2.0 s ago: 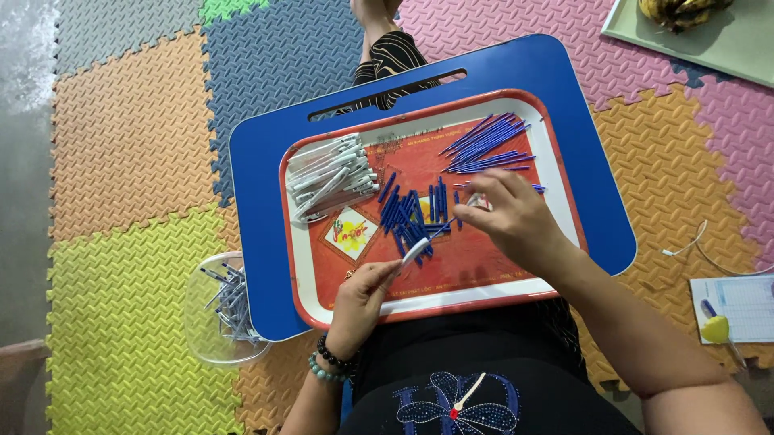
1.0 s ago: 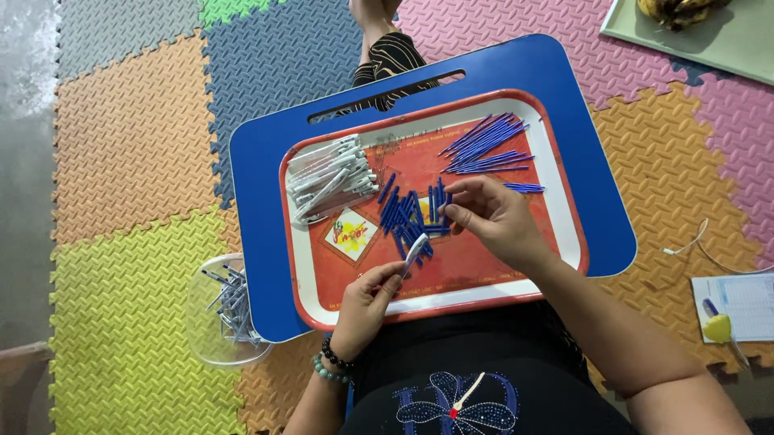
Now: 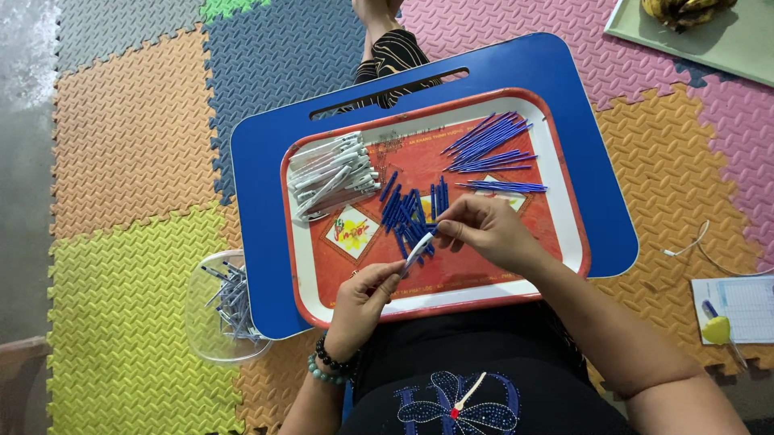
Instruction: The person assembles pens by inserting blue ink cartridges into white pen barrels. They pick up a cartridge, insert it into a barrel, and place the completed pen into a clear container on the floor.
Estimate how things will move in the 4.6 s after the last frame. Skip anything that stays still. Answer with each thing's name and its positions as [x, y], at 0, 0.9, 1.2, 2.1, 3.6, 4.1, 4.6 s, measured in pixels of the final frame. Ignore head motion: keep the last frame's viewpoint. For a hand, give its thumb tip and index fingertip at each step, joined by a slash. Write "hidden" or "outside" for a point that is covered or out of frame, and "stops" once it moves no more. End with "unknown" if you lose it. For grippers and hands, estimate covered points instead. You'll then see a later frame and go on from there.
white pen barrel: [415, 253] [241, 264] [201, 267] hidden hidden hidden hidden
white pen barrel: hidden hidden hidden [336, 200] [392, 237] [403, 239] [409, 246]
blue ink cartridge: hidden hidden hidden hidden [497, 185] [453, 216] hidden
left hand: [399, 276]/[406, 261] [336, 271]/[343, 256] [208, 295]/[204, 284] [315, 225]/[316, 206] [389, 261]/[392, 246] [392, 264]/[395, 248] [394, 269]/[398, 254]
right hand: [439, 224]/[438, 222] [461, 194]/[453, 183] [478, 152]/[478, 147] [438, 147]/[437, 142] [512, 194]/[517, 188] [476, 213]/[478, 207] [455, 201]/[443, 206]

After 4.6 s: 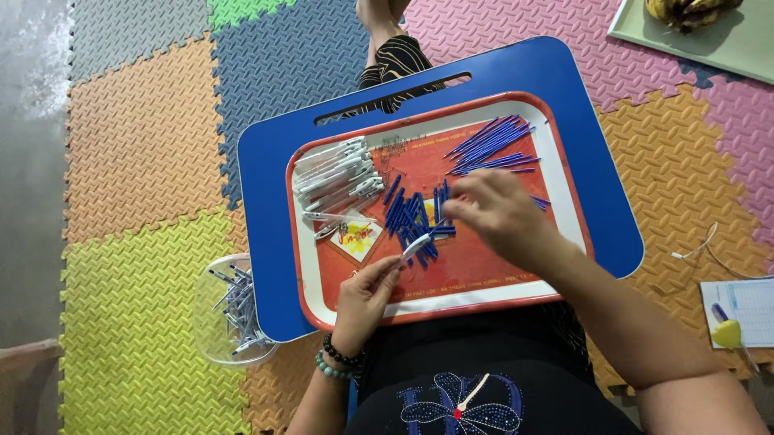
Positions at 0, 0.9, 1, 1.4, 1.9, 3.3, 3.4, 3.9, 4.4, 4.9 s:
white pen barrel: [412, 249] [396, 244] [397, 244] [408, 252] [408, 252] [416, 252] [417, 252] [420, 252] [371, 243] hidden
short blue pen plunger: hidden [425, 223] [423, 226] [429, 229] [438, 234] hidden hidden hidden hidden hidden
left hand: [397, 273]/[402, 258] [387, 267]/[388, 253] [387, 267]/[388, 253] [389, 273]/[395, 259] [389, 269]/[397, 256] [396, 274]/[401, 262] [397, 275]/[400, 263] [399, 276]/[403, 264] [348, 264]/[356, 258] [241, 256]/[236, 251]
right hand: [458, 204]/[446, 209] [434, 225]/[425, 224] [436, 226]/[428, 223] [436, 233]/[436, 228] [447, 228]/[452, 226] [439, 230]/[448, 241] [440, 229]/[449, 244] [436, 219]/[460, 248] [445, 201]/[450, 223] [424, 180]/[434, 180]

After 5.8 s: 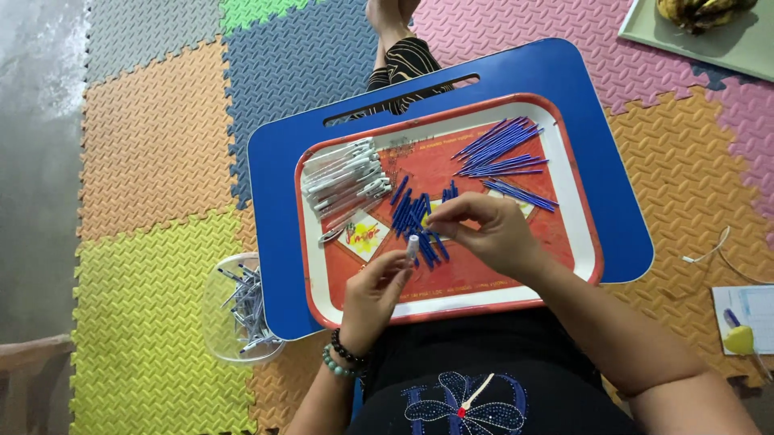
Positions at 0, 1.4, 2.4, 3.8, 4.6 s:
white pen barrel: [410, 251] [412, 257] [410, 251] [392, 247] [412, 257]
left hand: [411, 270]/[410, 252] [410, 271]/[415, 254] [401, 272]/[406, 253] [390, 267]/[394, 250] [399, 272]/[408, 256]
right hand: [433, 225]/[429, 215] [495, 200]/[491, 196] [510, 200]/[514, 196] [436, 240]/[448, 230] [445, 233]/[444, 231]

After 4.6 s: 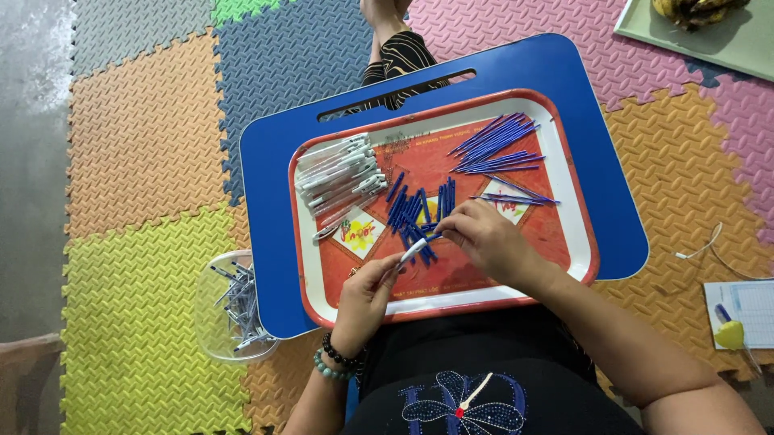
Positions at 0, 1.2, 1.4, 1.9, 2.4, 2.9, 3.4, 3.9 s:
white pen barrel: [408, 255] [418, 255] [418, 256] [416, 257] [378, 247] [245, 270] hidden hidden
white pen barrel: [331, 227] [331, 227] [331, 227] [331, 227] [331, 227] [331, 227] [331, 229] [303, 248]
left hand: [395, 270]/[404, 254] [403, 272]/[412, 261] [403, 272]/[412, 261] [401, 273]/[409, 262] [359, 267]/[373, 255] [261, 258]/[256, 248] [330, 241]/[325, 229] [328, 245]/[317, 238]
right hand: [441, 231]/[440, 229] [441, 239]/[444, 239] [443, 238]/[448, 242] [437, 241]/[440, 245] [429, 232]/[435, 232] [411, 167]/[415, 164] [399, 170]/[405, 165] [410, 183]/[413, 178]

